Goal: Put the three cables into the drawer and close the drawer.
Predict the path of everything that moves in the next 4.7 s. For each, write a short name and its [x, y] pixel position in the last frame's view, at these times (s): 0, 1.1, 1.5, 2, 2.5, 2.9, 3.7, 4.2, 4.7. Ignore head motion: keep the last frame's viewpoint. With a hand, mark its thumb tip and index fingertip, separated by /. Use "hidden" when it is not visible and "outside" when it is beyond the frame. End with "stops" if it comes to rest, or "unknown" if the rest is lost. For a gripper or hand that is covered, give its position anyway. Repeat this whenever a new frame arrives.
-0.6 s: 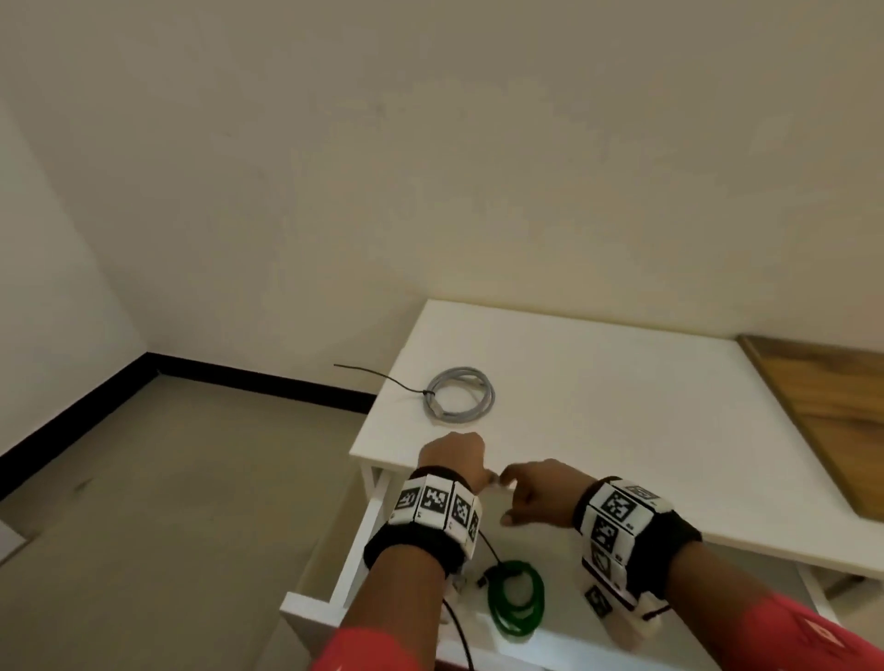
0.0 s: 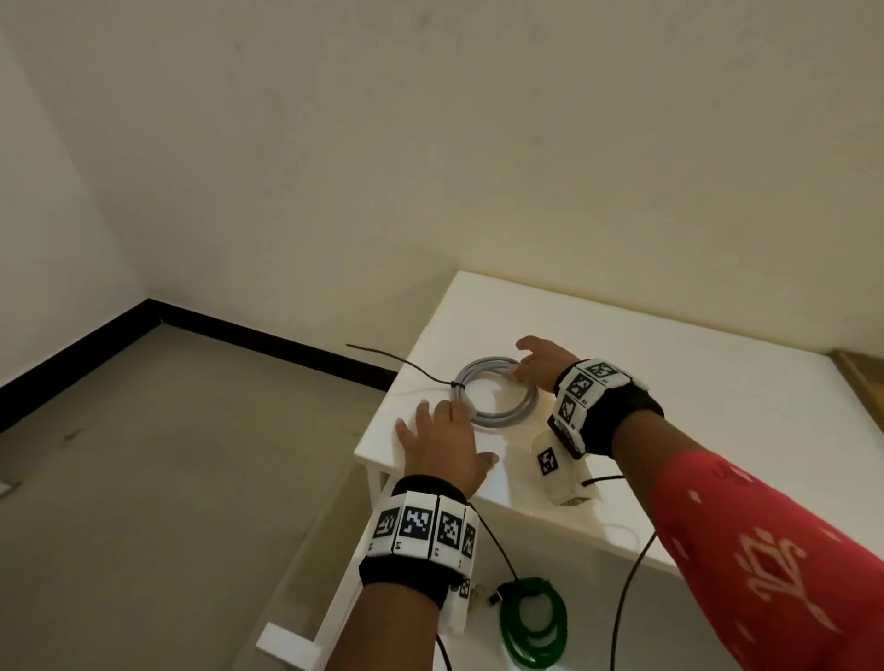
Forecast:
coiled grey cable: [495, 392] outside [658, 656] [626, 661] [626, 661] [626, 661] [626, 661] hidden hidden
white drawer: [594, 629] [594, 629] [594, 629] [594, 629] [594, 629] outside [646, 651] [628, 607] hidden
left hand: [491, 448]/[459, 402] [615, 603]/[597, 571] [567, 624]/[557, 551] [575, 631]/[550, 580] [510, 639]/[508, 547] outside/[456, 578] [479, 558]/[500, 459] [458, 535]/[481, 493] [494, 545]/[485, 474]
right hand: [506, 368]/[517, 346] [691, 655]/[663, 595] [671, 648]/[666, 605] [650, 646]/[658, 617] outside/[733, 644] outside [718, 653]/[734, 561] [706, 626]/[717, 562] [700, 598]/[709, 558]

